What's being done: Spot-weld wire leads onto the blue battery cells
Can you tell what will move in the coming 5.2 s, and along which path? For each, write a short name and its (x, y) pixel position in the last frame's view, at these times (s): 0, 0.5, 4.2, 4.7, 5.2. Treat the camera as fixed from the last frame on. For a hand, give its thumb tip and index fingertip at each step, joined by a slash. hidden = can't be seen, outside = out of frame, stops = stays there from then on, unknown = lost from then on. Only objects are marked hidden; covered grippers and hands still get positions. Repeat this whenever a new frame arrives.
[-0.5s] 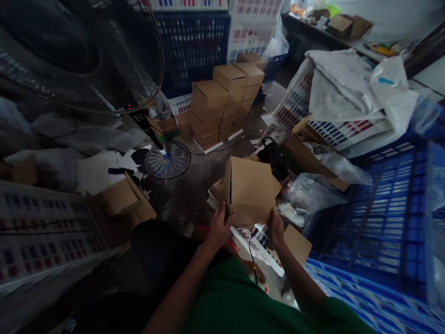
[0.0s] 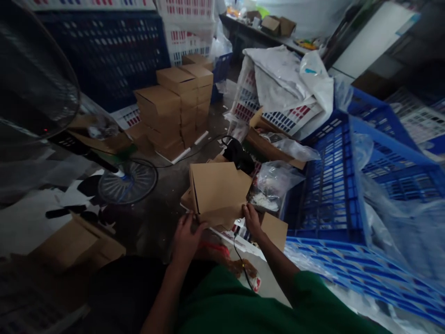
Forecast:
brown cardboard box: (218, 192) (215, 188) (141, 92) (144, 93) (152, 91)
brown cardboard box: (225, 217) (225, 217) hidden hidden (215, 193)
left hand: (204, 222)/(194, 210) (202, 216)/(196, 208) (133, 89)/(131, 90) (142, 103)/(135, 103) unknown
right hand: (243, 207)/(241, 208) (237, 205)/(238, 199) unknown

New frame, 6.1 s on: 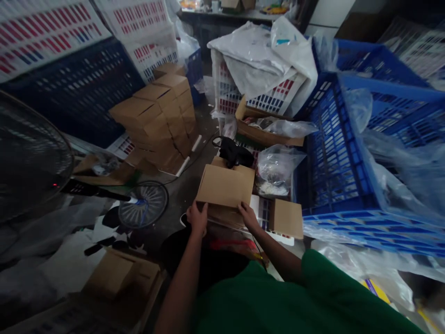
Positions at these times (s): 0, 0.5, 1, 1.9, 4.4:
left hand: (206, 203)/(197, 199) (207, 201)/(202, 197) (207, 202)/(200, 199) (208, 176)/(206, 173) (210, 185)/(214, 182)
right hand: (238, 204)/(236, 204) (239, 205)/(236, 200) (241, 203)/(239, 199) (250, 180)/(249, 183) (252, 167)/(248, 164)

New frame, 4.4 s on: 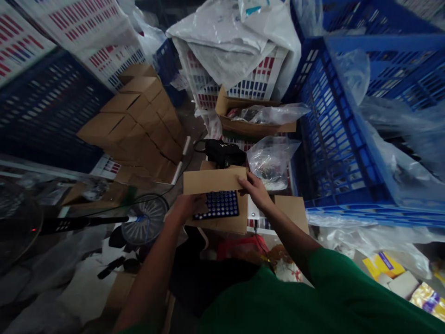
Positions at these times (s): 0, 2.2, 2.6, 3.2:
left hand: (201, 198)/(205, 193) (205, 199)/(209, 194) (200, 198)/(206, 191) (177, 228)/(181, 225)
right hand: (239, 177)/(235, 172) (238, 179)/(236, 172) (239, 175)/(236, 171) (240, 166)/(239, 170)

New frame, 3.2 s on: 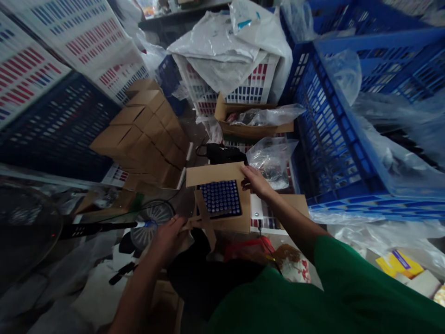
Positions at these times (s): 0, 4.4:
left hand: (183, 228)/(186, 225) outside
right hand: (239, 166)/(239, 171) outside

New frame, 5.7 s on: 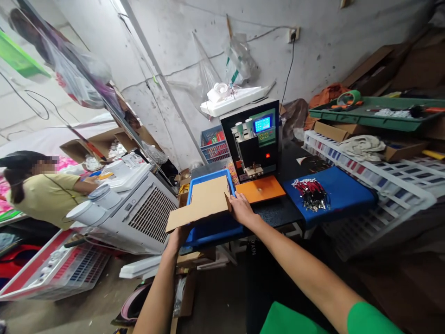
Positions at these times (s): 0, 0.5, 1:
brown cardboard box: (203, 204) (181, 186) (235, 137)
left hand: (195, 217)/(190, 213) (174, 206)/(170, 201) (210, 203)/(181, 153)
right hand: (231, 210)/(227, 199) (222, 190)/(217, 188) (281, 179)/(266, 181)

